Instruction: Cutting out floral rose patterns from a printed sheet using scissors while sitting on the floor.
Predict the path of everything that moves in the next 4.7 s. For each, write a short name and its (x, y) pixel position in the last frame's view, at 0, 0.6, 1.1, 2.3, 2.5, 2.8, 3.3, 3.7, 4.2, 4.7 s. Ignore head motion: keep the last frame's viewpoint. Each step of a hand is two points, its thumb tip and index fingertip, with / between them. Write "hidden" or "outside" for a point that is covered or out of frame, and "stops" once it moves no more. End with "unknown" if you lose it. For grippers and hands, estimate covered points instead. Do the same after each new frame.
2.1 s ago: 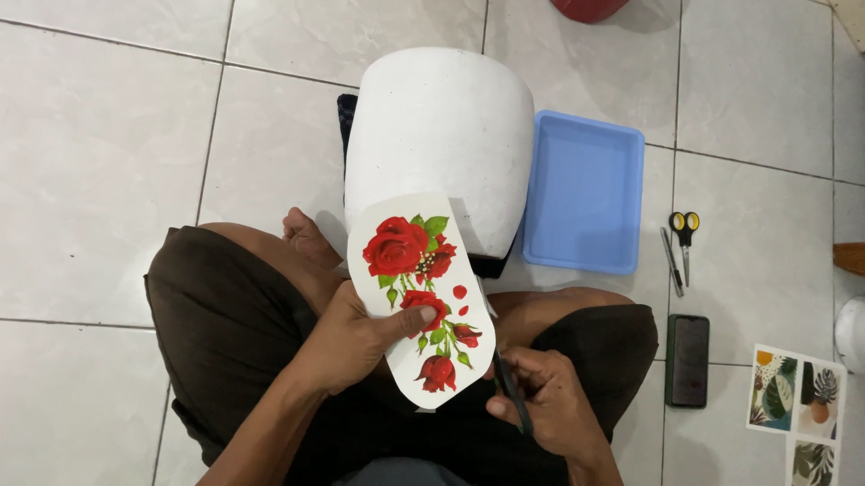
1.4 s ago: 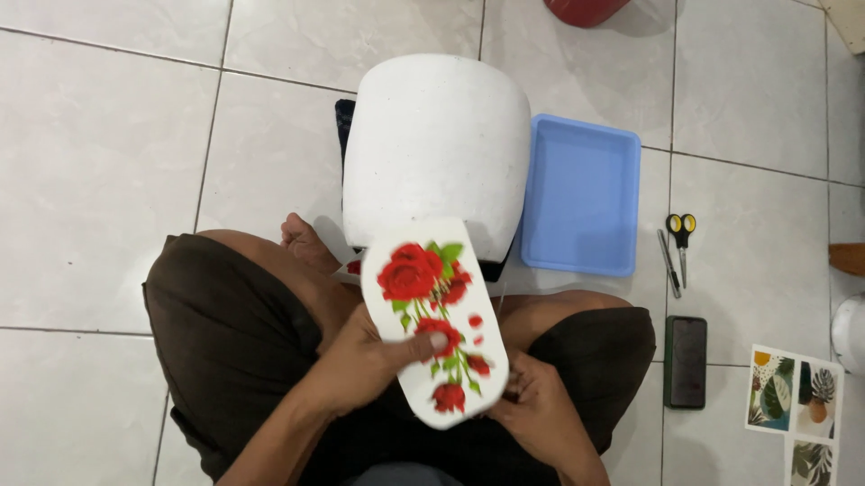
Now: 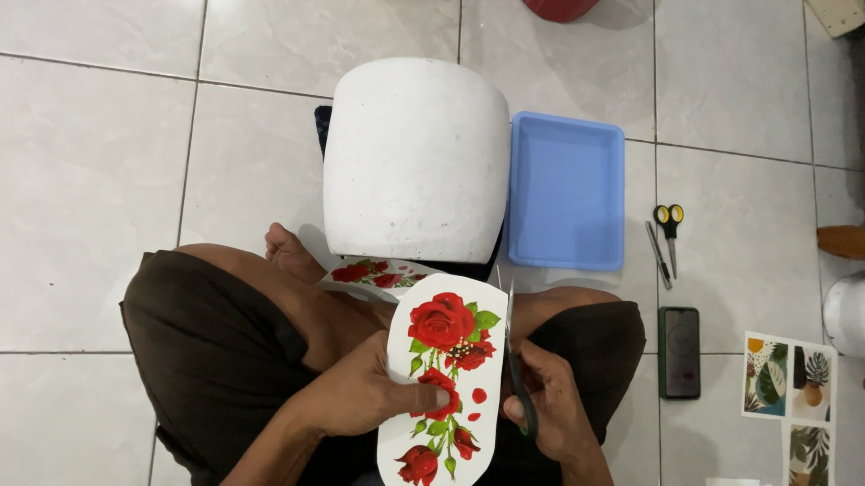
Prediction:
red rose decal sheet: (442, 381) (434, 385) (417, 376) (393, 399) (393, 407) (389, 408) (383, 420) (374, 423) (365, 430) (319, 379)
black and green handled scissors: (512, 359) (514, 368) (510, 373) (511, 382) (509, 385) (510, 386) (505, 389) (504, 395) (505, 400) (539, 415)
left hand: (440, 402)/(451, 377) (429, 407)/(438, 379) (416, 326)/(421, 349) (417, 348)/(415, 363) (420, 359)/(414, 377) (421, 358)/(412, 381) (422, 372)/(414, 394) (418, 380)/(408, 401) (417, 394)/(394, 408) (330, 330)/(342, 344)
right hand: (503, 403)/(484, 361) (503, 413)/(497, 381) (498, 420)/(495, 389) (513, 433)/(509, 410) (514, 433)/(500, 406) (513, 437)/(510, 412) (514, 442)/(512, 423) (516, 448)/(508, 425) (516, 449)/(517, 433) (558, 460)/(551, 420)

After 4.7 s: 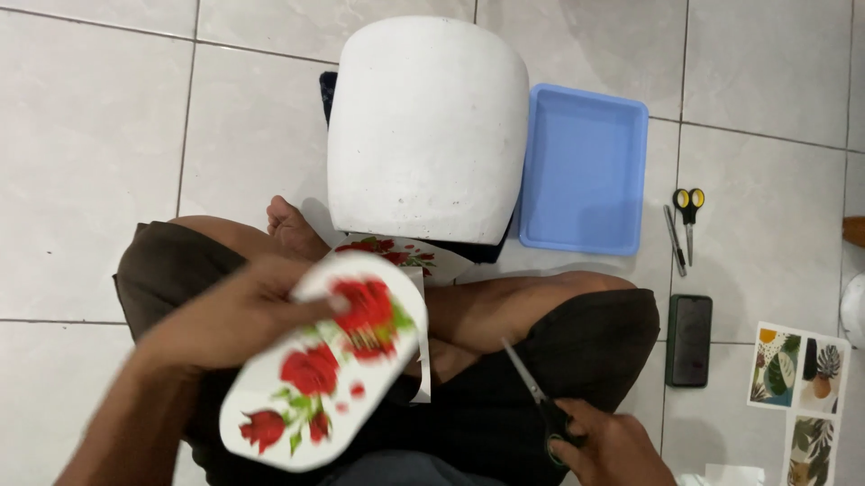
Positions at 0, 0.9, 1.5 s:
red rose decal sheet: (324, 362) (484, 370) (518, 348)
black and green handled scissors: (543, 402) (547, 413) (550, 422)
left hand: (336, 313)/(348, 327) (465, 324)/(481, 331) (463, 378)/(470, 365)
right hand: (561, 449)/(555, 408) (509, 406)/(504, 394) (622, 343)/(625, 314)

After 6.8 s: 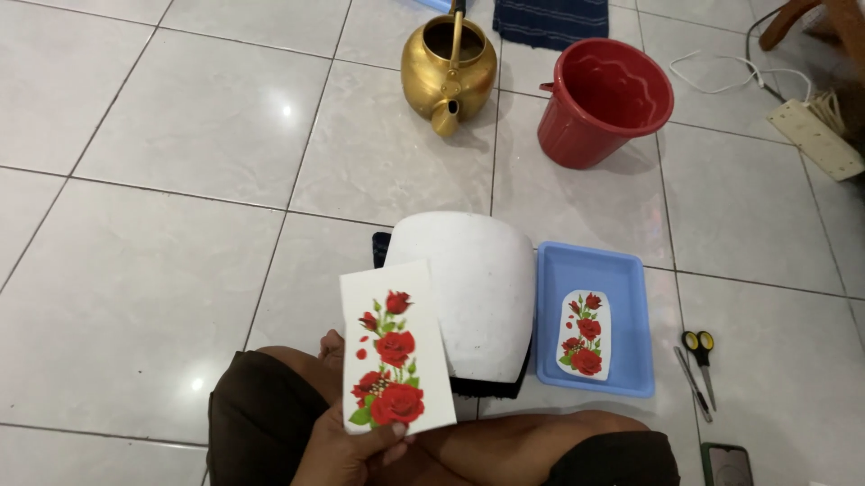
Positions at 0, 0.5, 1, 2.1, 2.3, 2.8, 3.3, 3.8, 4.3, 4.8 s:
red rose decal sheet: (395, 351) (421, 384) (407, 354) (437, 370) (418, 367) (395, 391) (401, 397) (351, 416) outside outside
black and green handled scissors: hidden hidden (534, 457) (546, 446) (567, 441) (506, 444) (509, 445) (477, 462) outside outside
left hand: (394, 428)/(388, 399) (415, 433)/(412, 395) (428, 403)/(439, 396) (443, 401)/(424, 377) (428, 396)/(395, 360) (415, 418)/(405, 399) (422, 426)/(394, 395) (373, 453)/(367, 420) outside outside

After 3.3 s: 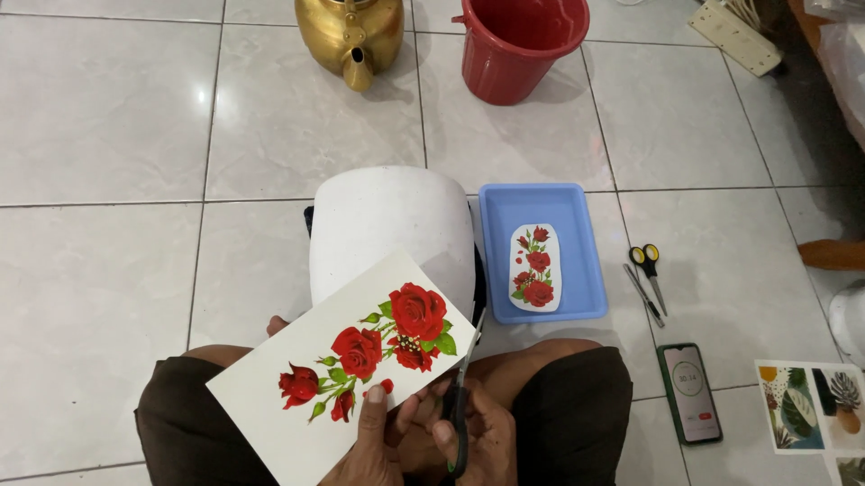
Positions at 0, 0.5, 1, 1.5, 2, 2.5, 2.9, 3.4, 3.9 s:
red rose decal sheet: (345, 369) (304, 398) outside outside (242, 442) (209, 403) (219, 398) (219, 394) (243, 385)
black and green handled scissors: (459, 392) (436, 415) (319, 470) (332, 467) (389, 360) (381, 424) (381, 419) (391, 419) (406, 433)
left hand: (368, 392)/(339, 368) (330, 429)/(323, 399) outside outside (238, 473)/(244, 447) (234, 411)/(252, 405) (248, 408)/(260, 403) (245, 404)/(253, 399) (259, 403)/(266, 393)
right hand: (438, 431)/(436, 393) (421, 467)/(417, 428) outside outside (354, 416)/(359, 379) outside/(360, 432) (365, 476)/(356, 414) (368, 477)/(379, 452) outside/(399, 459)

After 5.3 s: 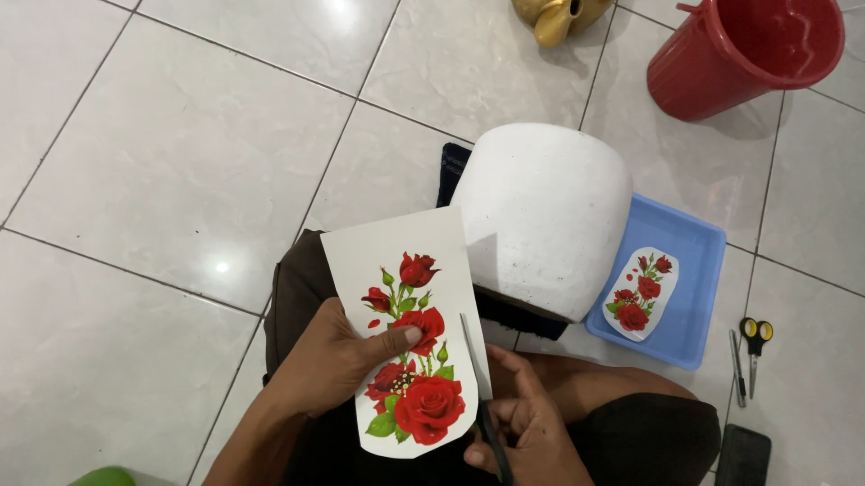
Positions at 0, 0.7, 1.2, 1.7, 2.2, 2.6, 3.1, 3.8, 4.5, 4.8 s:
red rose decal sheet: (408, 327) (416, 349) (408, 329) (420, 354) (430, 364) (439, 377) (431, 391) (441, 401) (439, 414) (431, 412)
black and green handled scissors: (484, 405) (489, 406) (481, 444) (497, 427) (505, 414) (502, 386) (487, 396) (498, 401) stops
left hand: (414, 338)/(416, 329) (420, 345)/(425, 338) (413, 330)/(415, 333) (424, 349)/(430, 343) (436, 362)/(436, 351) (447, 377)/(447, 362) (419, 343)/(426, 357) (433, 357)/(439, 360) (449, 377)/(448, 376) (444, 376)/(444, 367)
right hand: (467, 445)/(489, 350) (462, 445)/(491, 346) (468, 474)/(520, 365) (481, 468)/(475, 407) (481, 459)/(469, 406) (472, 437)/(467, 400) (479, 453)/(466, 417) (485, 455)/(477, 427) (481, 453)/(479, 418) (482, 458)/(485, 429)

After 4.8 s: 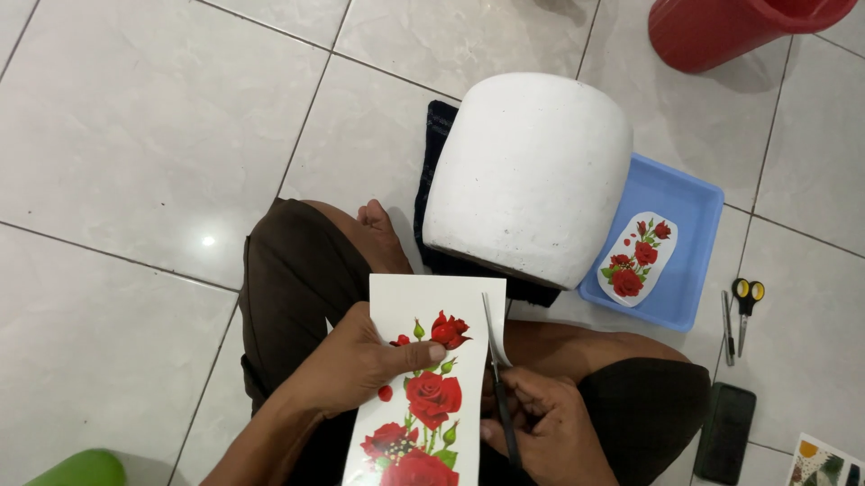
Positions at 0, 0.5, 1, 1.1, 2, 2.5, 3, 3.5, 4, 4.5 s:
red rose decal sheet: (426, 387) (424, 367) (433, 355) (433, 356) (410, 280) (424, 277) (428, 276) (442, 281) (434, 280) (429, 268)
black and green handled scissors: (497, 378) (504, 376) (514, 374) (515, 373) (515, 350) (523, 351) (533, 358) (539, 354) (542, 357) (533, 361)
left hand: (439, 352)/(438, 341) (426, 342)/(428, 344) (422, 335)/(419, 354) (424, 337)/(416, 357) (474, 409)/(482, 368) (462, 304)/(462, 281) (459, 311)/(457, 283) (467, 320)/(465, 300) (456, 329)/(459, 306) (435, 306)/(440, 286)
right hand: (477, 430)/(480, 401) (479, 421)/(487, 398) (482, 414)/(493, 384) (484, 413)/(494, 384) (465, 396)/(486, 355) (482, 389)/(499, 356) (501, 405)/(507, 362) (507, 388)/(566, 301) (511, 400)/(567, 293) (503, 409)/(562, 302)

